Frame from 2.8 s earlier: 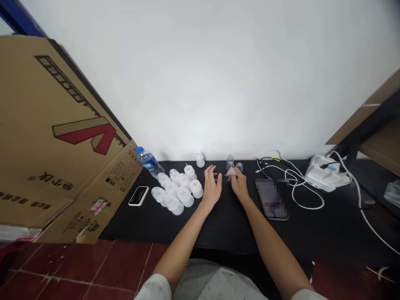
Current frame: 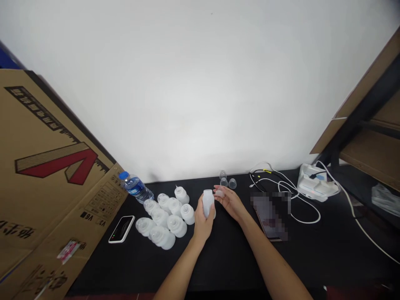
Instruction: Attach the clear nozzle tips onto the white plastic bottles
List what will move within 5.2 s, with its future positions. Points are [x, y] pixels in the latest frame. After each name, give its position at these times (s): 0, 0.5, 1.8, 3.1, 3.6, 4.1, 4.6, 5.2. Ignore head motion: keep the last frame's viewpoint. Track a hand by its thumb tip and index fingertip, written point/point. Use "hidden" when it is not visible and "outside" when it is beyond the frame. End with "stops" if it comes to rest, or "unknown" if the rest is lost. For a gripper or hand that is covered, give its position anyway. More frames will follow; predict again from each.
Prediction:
white plastic bottle: [208, 203] [215, 207] [216, 209] [215, 207] stops
left hand: [211, 204]/[205, 193] [218, 209]/[215, 198] stops
right hand: [222, 185]/[216, 186] [224, 186]/[220, 184] [220, 189]/[220, 192] [221, 188]/[220, 190] [220, 190]/[220, 192] [220, 191]/[219, 191] [219, 190]/[223, 194] [216, 192]/[213, 195]

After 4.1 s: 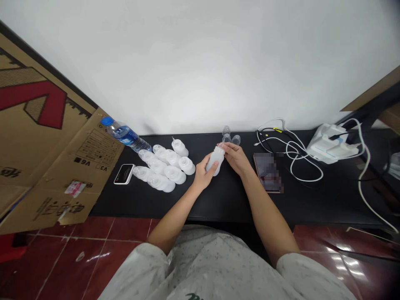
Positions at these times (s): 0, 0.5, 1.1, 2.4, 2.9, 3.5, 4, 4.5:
white plastic bottle: [215, 161] [215, 160] [214, 161] [210, 159] [209, 158] [216, 160] [215, 161] [208, 156]
clear nozzle tip: [221, 149] [221, 150] [218, 150] [213, 145] [212, 145] [223, 148] [221, 151] [211, 145]
clear dome cap: [226, 137] [226, 137] [226, 137] [226, 137] [226, 146] [226, 145] [223, 149] [213, 143]
left hand: [218, 161]/[217, 153] [220, 163]/[215, 151] [219, 162]/[217, 152] [214, 159]/[210, 154] [213, 158]/[210, 153] [219, 161]/[217, 156] [217, 162]/[216, 157] [211, 159]/[207, 152]

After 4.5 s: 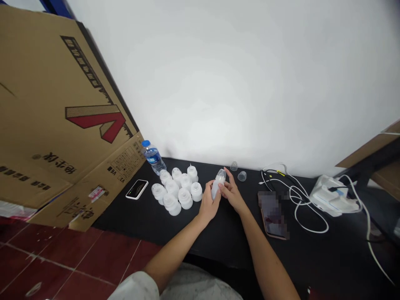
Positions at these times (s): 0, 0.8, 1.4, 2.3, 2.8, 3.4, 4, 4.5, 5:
white plastic bottle: [217, 186] [222, 182] [207, 187] [199, 188] stops
clear nozzle tip: [221, 176] [222, 175] [207, 181] [199, 181] stops
clear dome cap: [222, 174] [222, 175] [207, 179] [199, 180] stops
white plastic bottle: [196, 192] [196, 192] [205, 208] [221, 189] [223, 192] [222, 188] [222, 192] stops
clear dome cap: [242, 176] [242, 176] [242, 176] [237, 181] [237, 176] [229, 176] [227, 181] [227, 179] [224, 183]
left hand: [219, 189]/[216, 182] [204, 195]/[194, 177] [213, 209]/[208, 200] [226, 193]/[223, 189] [226, 196]/[225, 195] [226, 192]/[225, 180] [226, 194]/[226, 182] [226, 195]/[223, 183] [226, 197]/[224, 188]
right hand: [220, 184]/[223, 170] [220, 185]/[222, 177] [211, 196]/[209, 187] [234, 181]/[235, 174] [243, 172]/[242, 172] [231, 178]/[231, 171] [223, 184]/[229, 176] [225, 181]/[227, 173] [222, 186]/[225, 182]

